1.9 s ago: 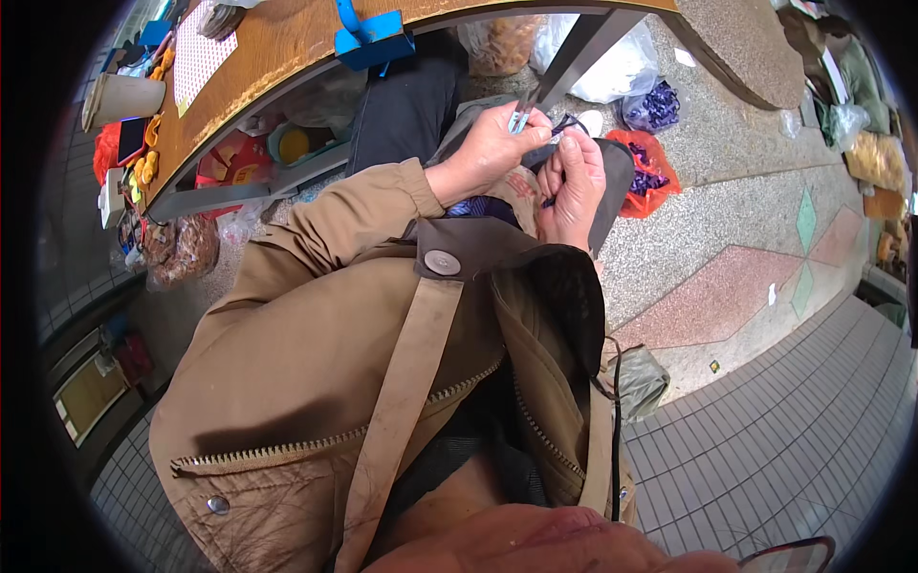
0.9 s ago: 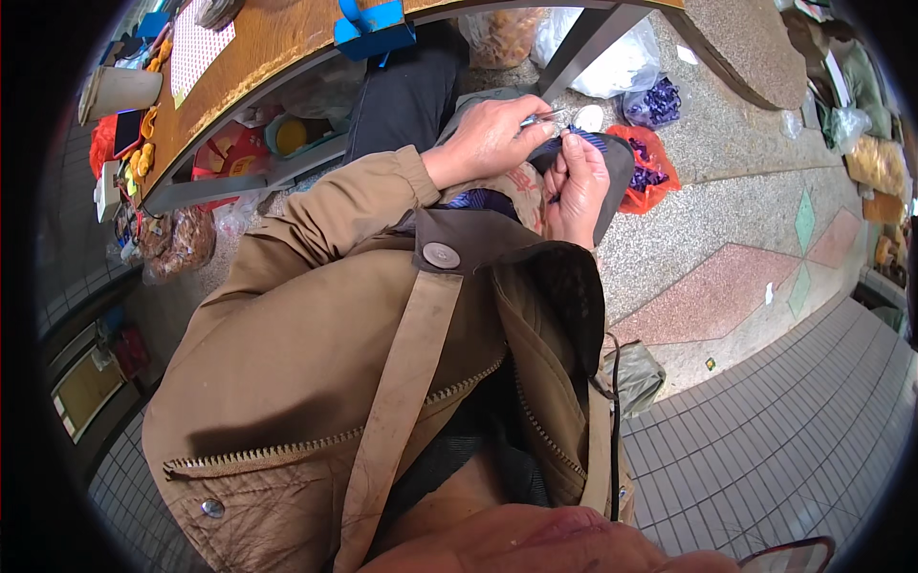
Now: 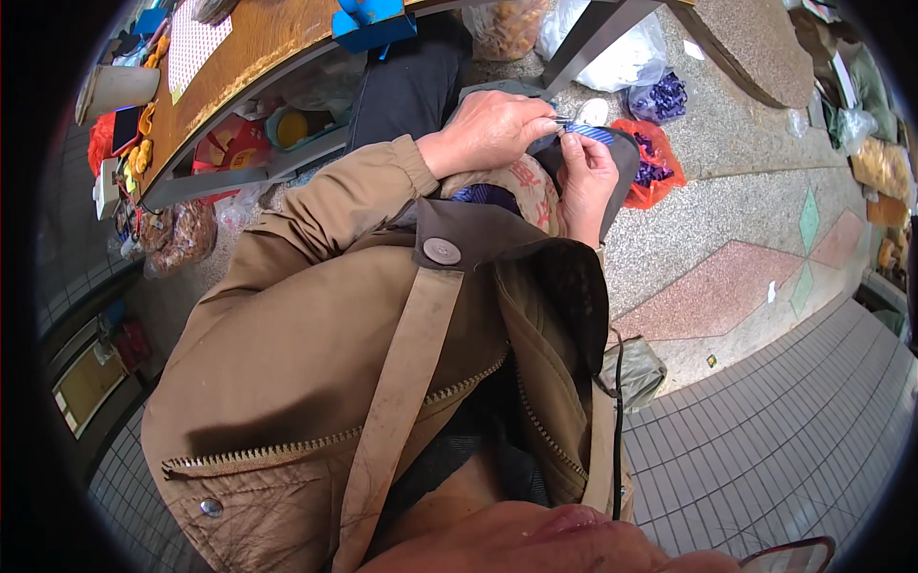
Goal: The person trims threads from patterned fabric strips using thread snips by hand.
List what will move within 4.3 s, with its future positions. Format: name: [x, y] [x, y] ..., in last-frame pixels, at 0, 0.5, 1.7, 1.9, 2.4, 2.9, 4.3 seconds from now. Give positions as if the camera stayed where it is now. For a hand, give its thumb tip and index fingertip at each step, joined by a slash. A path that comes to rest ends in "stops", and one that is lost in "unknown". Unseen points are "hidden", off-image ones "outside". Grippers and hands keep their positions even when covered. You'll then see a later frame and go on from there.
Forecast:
blue-handled metal thread snips: [552, 120] [550, 122] [548, 136] [549, 134] [529, 111] [559, 107] [555, 118]
purple striped fabric strip: [588, 132] [581, 133] [571, 133] [569, 131] [566, 137] [565, 129] [574, 119]
left hand: [549, 123]/[549, 118] [542, 128]/[543, 118] [540, 140]/[535, 136] [540, 141]/[535, 138] [537, 116]/[532, 112] [560, 115]/[574, 108] [549, 124]/[546, 120]
right hand: [568, 137]/[566, 133] [599, 136]/[587, 137] [593, 135]/[583, 138] [591, 134]/[580, 140] [585, 136]/[575, 139] [573, 138]/[566, 136] [572, 134]/[570, 124]

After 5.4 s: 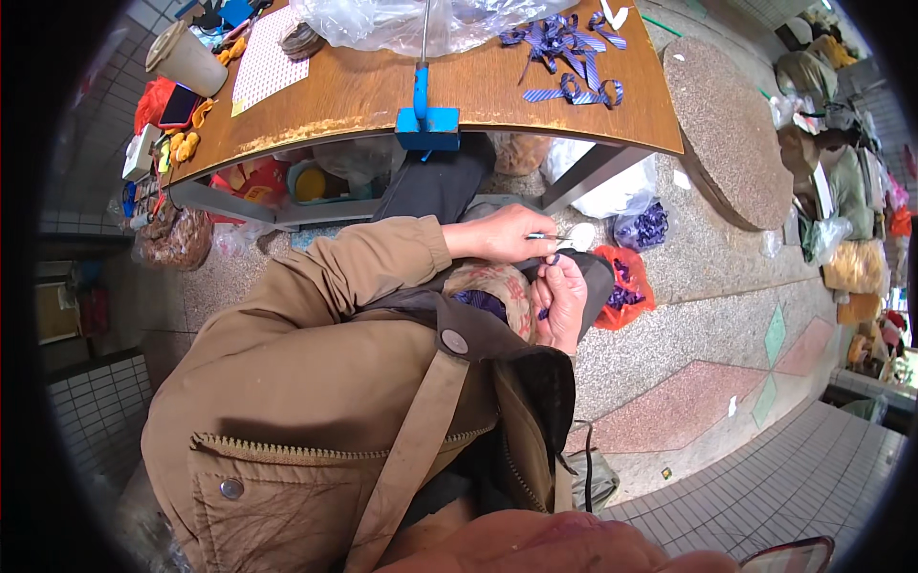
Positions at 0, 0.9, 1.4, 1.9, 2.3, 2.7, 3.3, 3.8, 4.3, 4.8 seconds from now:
blue-handled metal thread snips: [544, 236] [542, 250] [540, 256] [532, 241] [533, 239] [540, 240] [534, 229] [502, 87] [541, 259] [527, 234]
purple striped fabric strip: [552, 259] [549, 256] [553, 260] [546, 253] [548, 250] [548, 251] [560, 234] [545, 76] hidden hidden
purple striped fabric strip: [544, 312] hidden hidden hidden hidden hidden [540, 310] [544, 288] [552, 276] [550, 252]
left hand: [553, 249]/[542, 244] [537, 248]/[541, 241] [539, 252]/[545, 248] [539, 249]/[533, 238] [539, 247]/[535, 238] [538, 247]/[535, 240] [543, 240]/[536, 234] [517, 99]/[526, 84] [549, 283]/[544, 270] [541, 251]/[536, 245]
right hand: [554, 268]/[551, 259] [550, 260]/[554, 258] [557, 254]/[556, 247] [561, 260]/[556, 260] [559, 260]/[553, 258] [556, 259]/[551, 257] [566, 261]/[564, 250] [588, 265]/[571, 245] [606, 271]/[583, 242] [568, 268]/[559, 263]

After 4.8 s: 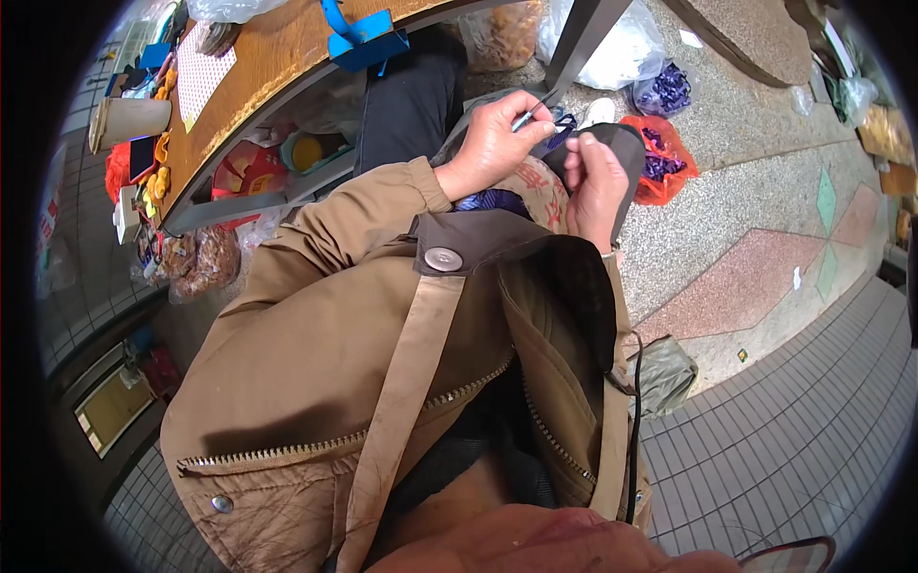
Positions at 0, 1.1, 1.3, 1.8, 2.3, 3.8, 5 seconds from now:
blue-handled metal thread snips: [528, 115] [553, 130] [556, 132] [550, 130] [543, 128] [558, 129] [552, 137]
purple striped fabric strip: [561, 127] [592, 137] [595, 142] [593, 140] [585, 132] [576, 134] [572, 134]
right hand: [585, 140]/[575, 137] [572, 138]/[576, 133] [572, 142]/[577, 137] [569, 139]/[576, 135] [604, 135]/[597, 134] [597, 133]/[588, 137] [593, 134]/[587, 136]

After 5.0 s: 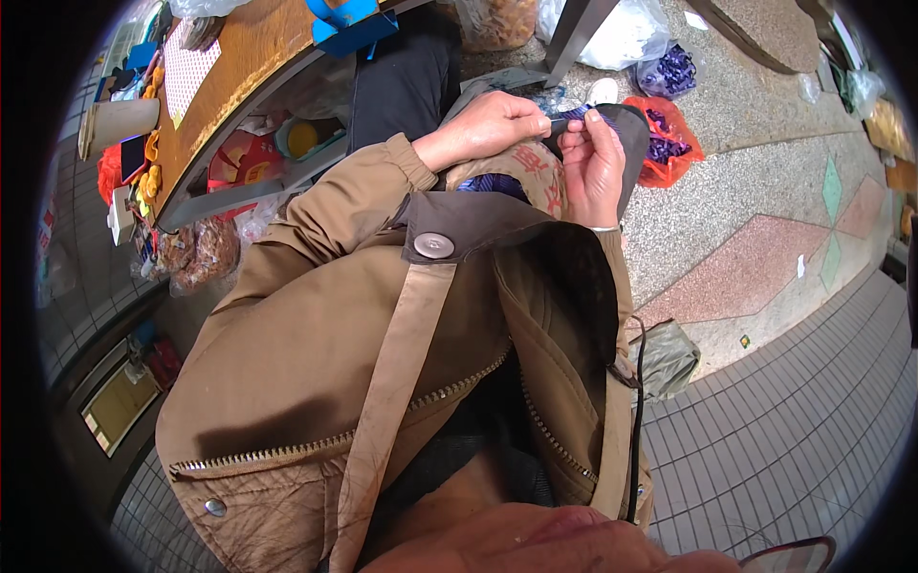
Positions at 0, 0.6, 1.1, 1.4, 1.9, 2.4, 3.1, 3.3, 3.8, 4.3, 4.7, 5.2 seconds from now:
blue-handled metal thread snips: [551, 117] [550, 114] [574, 110] [558, 91] [535, 98] [552, 98] [534, 89] [531, 93] [541, 103] [540, 104] [551, 107] [531, 87]
purple striped fabric strip: [572, 115] [577, 115] [582, 115] [571, 121] [573, 113] [572, 105] [567, 108] [568, 107] [564, 113] [562, 114] [559, 117] [558, 94]
left hand: [545, 124]/[541, 135] [543, 120]/[537, 127] [569, 118]/[581, 109] [568, 101]/[558, 98] [559, 119]/[556, 123] [556, 104]/[552, 89] [547, 98]/[543, 85] [547, 97]/[535, 91] [546, 110]/[536, 105] [545, 113]/[534, 109] [545, 116]/[538, 113] [543, 98]/[534, 94]
right hand: [595, 115]/[588, 117] [600, 115]/[591, 117] [568, 125]/[565, 113] [583, 126]/[572, 115] [577, 118]/[580, 118] [579, 118]/[581, 108] [570, 114]/[564, 108] [575, 115]/[571, 107] [573, 121]/[569, 116] [575, 122]/[569, 116] [572, 126]/[564, 118] [578, 121]/[578, 104]

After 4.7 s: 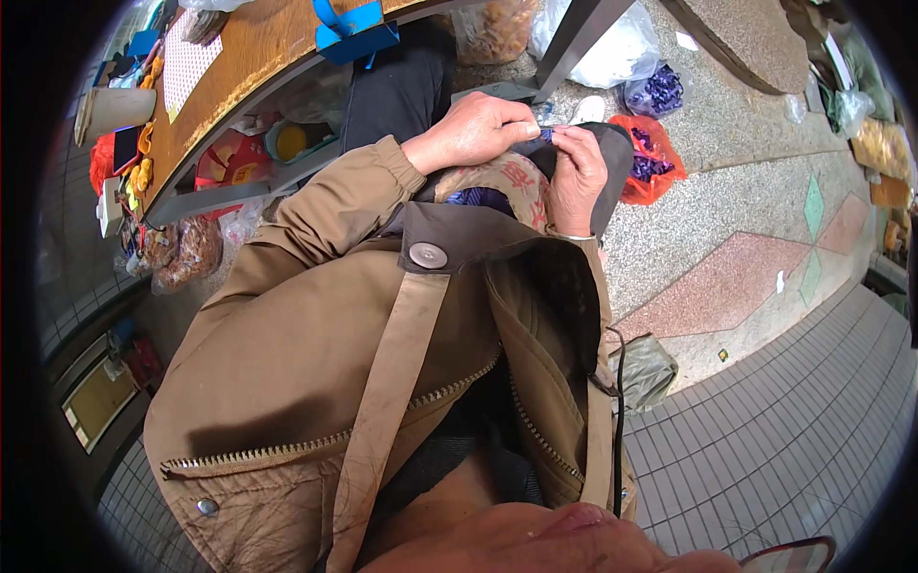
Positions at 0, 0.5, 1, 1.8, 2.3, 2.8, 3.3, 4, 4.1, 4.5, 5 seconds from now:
blue-handled metal thread snips: [539, 123] [522, 104] [496, 140] [452, 207] [439, 200] [419, 336] [416, 331] [419, 327] [420, 326] [409, 322] [433, 224]
purple striped fabric strip: [546, 133] [548, 112] outside hidden hidden hidden hidden hidden hidden hidden hidden
bunch of purple striped fabric strips: [478, 198] [478, 198] [478, 198] [484, 216] [488, 207] [506, 229] [472, 215] [458, 202] [459, 203] [499, 222] [553, 225]
left hand: [533, 132]/[526, 129] [532, 115]/[524, 111] outside [461, 216]/[465, 205] [455, 212]/[458, 207] [428, 364]/[437, 349] [422, 368]/[427, 345] [431, 367]/[430, 341] [433, 368]/[432, 340] [423, 359]/[431, 340] [472, 251]/[487, 227]
right hand: [559, 143]/[552, 135] [565, 139]/[566, 121] [520, 200]/[516, 188] [497, 234]/[493, 204] [502, 232]/[490, 221] [534, 223]/[529, 187] [470, 224]/[475, 202] [477, 211]/[463, 204] [478, 214]/[469, 208] [516, 226]/[517, 221] [594, 220]/[576, 207]

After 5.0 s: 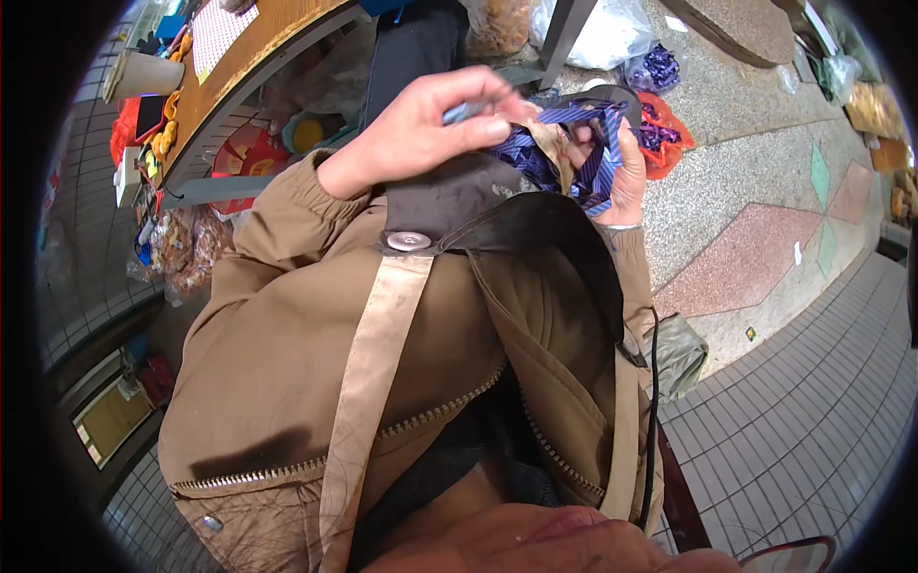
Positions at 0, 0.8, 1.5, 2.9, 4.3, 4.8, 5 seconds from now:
blue-handled metal thread snips: [470, 109] [537, 126] [568, 149] [541, 145] [596, 204] [546, 49] [537, 66]
bunch of purple striped fabric strips: [577, 143] [571, 158] [557, 186] [596, 158] [631, 187] [613, 160] [602, 124]
left hand: [509, 128]/[520, 114] [544, 140]/[551, 125] [564, 162]/[576, 148] [557, 162]/[545, 172] [586, 200]/[595, 200] [554, 74]/[565, 68] [547, 81]/[556, 74]
right hand: [615, 128]/[596, 120] [571, 134]/[548, 104] [545, 141]/[540, 125] [630, 118]/[616, 128] [672, 163]/[663, 169] [606, 110]/[600, 107] [577, 92]/[579, 90]

